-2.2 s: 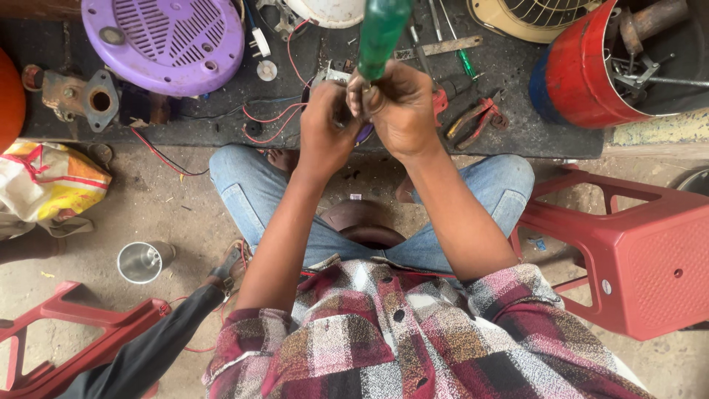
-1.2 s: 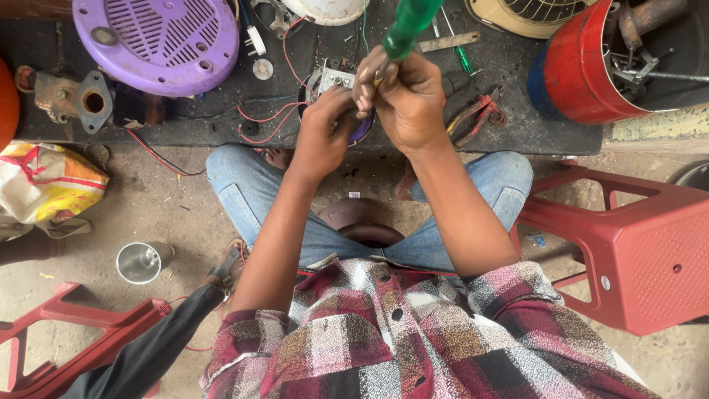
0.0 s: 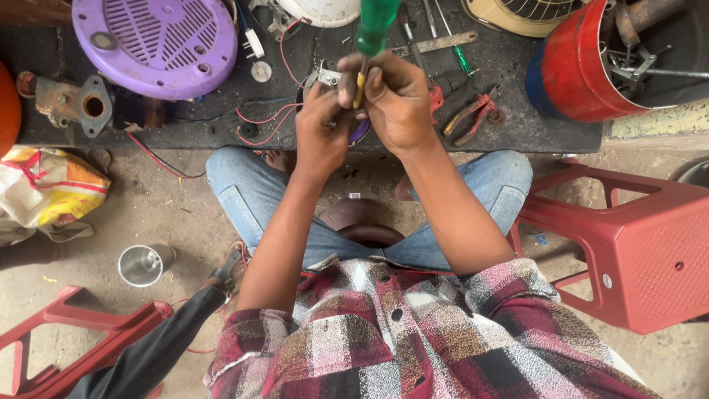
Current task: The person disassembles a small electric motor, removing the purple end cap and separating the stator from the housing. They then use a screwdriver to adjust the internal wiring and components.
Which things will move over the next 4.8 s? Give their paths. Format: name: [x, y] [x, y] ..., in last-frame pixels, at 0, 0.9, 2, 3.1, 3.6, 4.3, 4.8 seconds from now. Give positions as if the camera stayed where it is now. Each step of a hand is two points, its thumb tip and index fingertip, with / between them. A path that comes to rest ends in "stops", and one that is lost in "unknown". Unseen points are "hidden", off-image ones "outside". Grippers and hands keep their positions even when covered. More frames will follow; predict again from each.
green-handled screwdriver with yellow shaft sleeve: [370, 50] [371, 41] [416, 39] [463, 28] [474, 18] [443, 14] [447, 21]
left hand: [360, 111]/[355, 99] [357, 114]/[351, 95] [357, 114]/[351, 110] [364, 105]/[324, 87] [355, 112]/[341, 44] [360, 113]/[332, 50] [363, 114]/[334, 51]
right hand: [373, 82]/[362, 69] [369, 76]/[359, 67] [398, 60]/[378, 69] outside outside outside outside

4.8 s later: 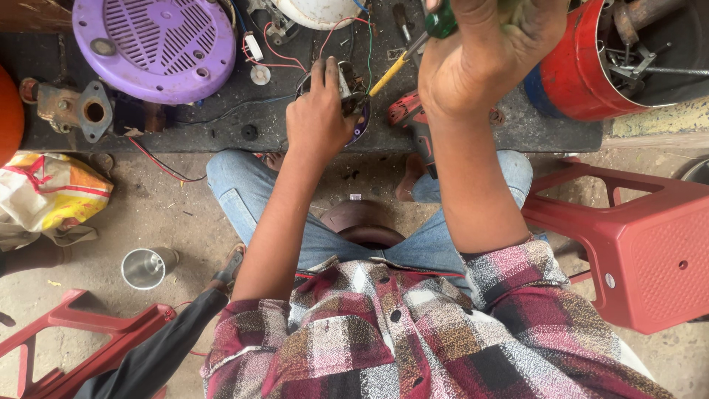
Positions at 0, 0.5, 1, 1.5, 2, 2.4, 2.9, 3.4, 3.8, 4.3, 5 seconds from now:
green-handled screwdriver with yellow shaft sleeve: [431, 32] [407, 46] [369, 22] [401, 17] outside outside [377, 0] [374, 16] [381, 12] [385, 10] [378, 8]
small electric motor with purple end cap and wires: [333, 104] [333, 102] [328, 98] [329, 95] [329, 84] [330, 90] stops
left hand: [357, 120]/[327, 58] [350, 108]/[325, 58] [337, 104]/[322, 52] [350, 103]/[324, 49] [346, 92]/[323, 42] [347, 99]/[323, 44] [355, 74]/[364, 56] [361, 82]/[361, 61] [366, 82]/[368, 62] [365, 78]/[368, 58] [365, 81]/[362, 61]
right hand: outside outside outside outside outside outside outside [373, 44]/outside [389, 34]/outside [388, 38]/outside outside

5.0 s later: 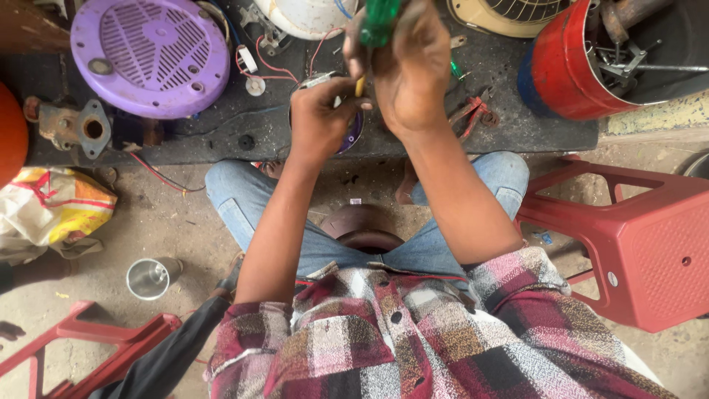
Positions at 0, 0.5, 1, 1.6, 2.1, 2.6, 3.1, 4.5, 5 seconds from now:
green-handled screwdriver with yellow shaft sleeve: [372, 40] [368, 51] [377, 42] [390, 33] [413, 23] [413, 5] [448, 17] [370, 75] [357, 69]
small electric motor with purple end cap and wires: [327, 112] [326, 111] [327, 111] [325, 109] [325, 107] [324, 111] [329, 112] [347, 118] [345, 118]
left hand: [363, 101]/[359, 82] [351, 107]/[357, 93] [365, 106]/[364, 87] [358, 118]/[349, 125] [358, 115]/[351, 121] [273, 95]/[282, 115] [291, 94]/[307, 107] [337, 141]/[330, 128] [334, 140]/[329, 128]
right hand: [398, 27]/[382, 25] [372, 59]/[369, 52] [379, 55]/[357, 58] [386, 63]/[374, 59] [404, 40]/[386, 47] outside/[406, 9] [465, 20]/[411, 19] [414, 51]/[367, 20] [378, 44]/outside

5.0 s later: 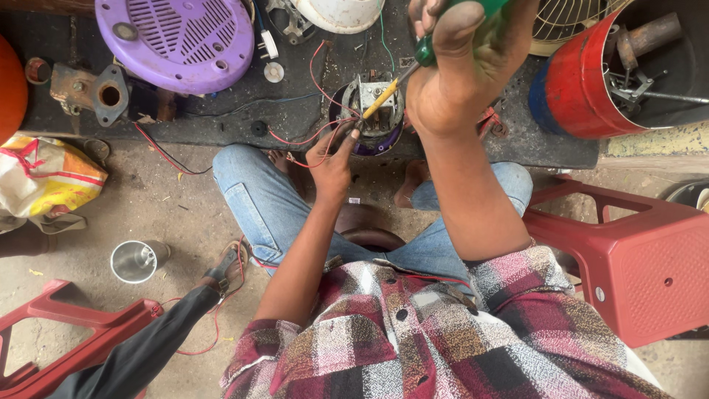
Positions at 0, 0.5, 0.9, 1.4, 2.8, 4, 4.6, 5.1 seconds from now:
green-handled screwdriver with yellow shaft sleeve: [425, 53] [396, 51] [402, 51] [374, 25] [475, 84] [452, 57] [470, 72] [466, 64]
small electric motor with purple end cap and wires: [369, 113] [370, 113] [370, 112] [369, 113] [381, 115] [381, 108] stops
left hand: [356, 134]/[350, 121] [355, 135]/[350, 121] [353, 134]/[348, 119] [355, 134]/[351, 122] [376, 144]/[373, 127] [381, 131]/[381, 128] [385, 138]/[380, 128] [385, 138]/[379, 127]
right hand: [456, 29]/outside [460, 2]/outside outside outside [582, 63]/[507, 43] [533, 48]/[448, 9] [576, 11]/[478, 50] [558, 29]/[477, 46]

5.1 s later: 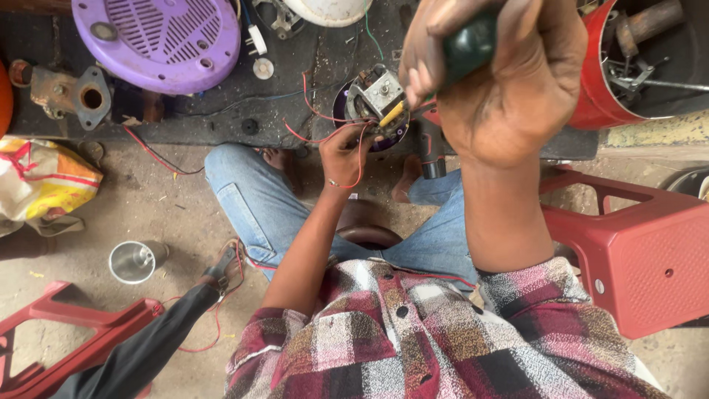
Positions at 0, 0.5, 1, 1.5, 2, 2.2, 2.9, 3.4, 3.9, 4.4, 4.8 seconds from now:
green-handled screwdriver with yellow shaft sleeve: [441, 69] [435, 80] [430, 81] [449, 91] [451, 90] [438, 103] [474, 98] [481, 102] stops
right hand: [534, 32]/[454, 48] [533, 39]/[456, 63] [509, 55]/[437, 51] [543, 53]/[457, 71] [554, 41]/[455, 62] [520, 56]/[442, 68] [602, 26]/[510, 61] [620, 14]/[526, 57] [611, 9]/[518, 62] outside/[524, 61] [602, 5]/[522, 67]

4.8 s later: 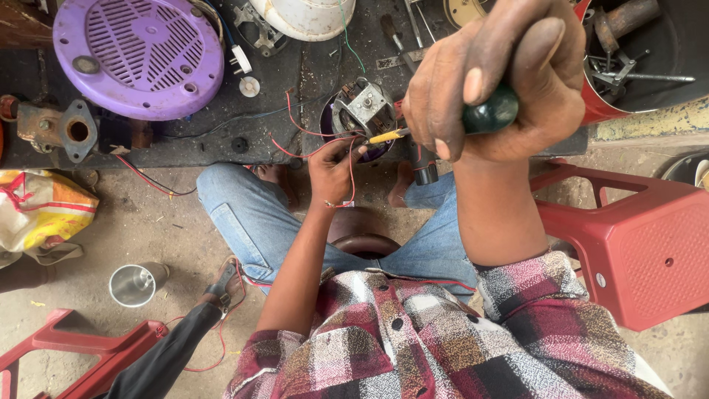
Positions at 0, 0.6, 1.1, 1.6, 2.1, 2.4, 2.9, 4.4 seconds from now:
green-handled screwdriver with yellow shaft sleeve: [456, 119] [445, 124] [406, 103] [418, 111] [399, 85] [425, 68] [427, 66] [445, 60]
left hand: [363, 150]/[357, 136] [367, 153]/[360, 136] [367, 149]/[359, 135] [370, 151]/[359, 136] [369, 149]/[360, 136] [369, 147]/[359, 136] [366, 149]/[358, 142] [339, 122]/[332, 101]
right hand: [562, 21]/[490, 85] [549, 50]/[457, 88] [396, 132]/[389, 88] [404, 124]/[394, 115] [405, 117]/[388, 115] [430, 105]/[409, 103] [430, 101]/[408, 103] [556, 16]/outside

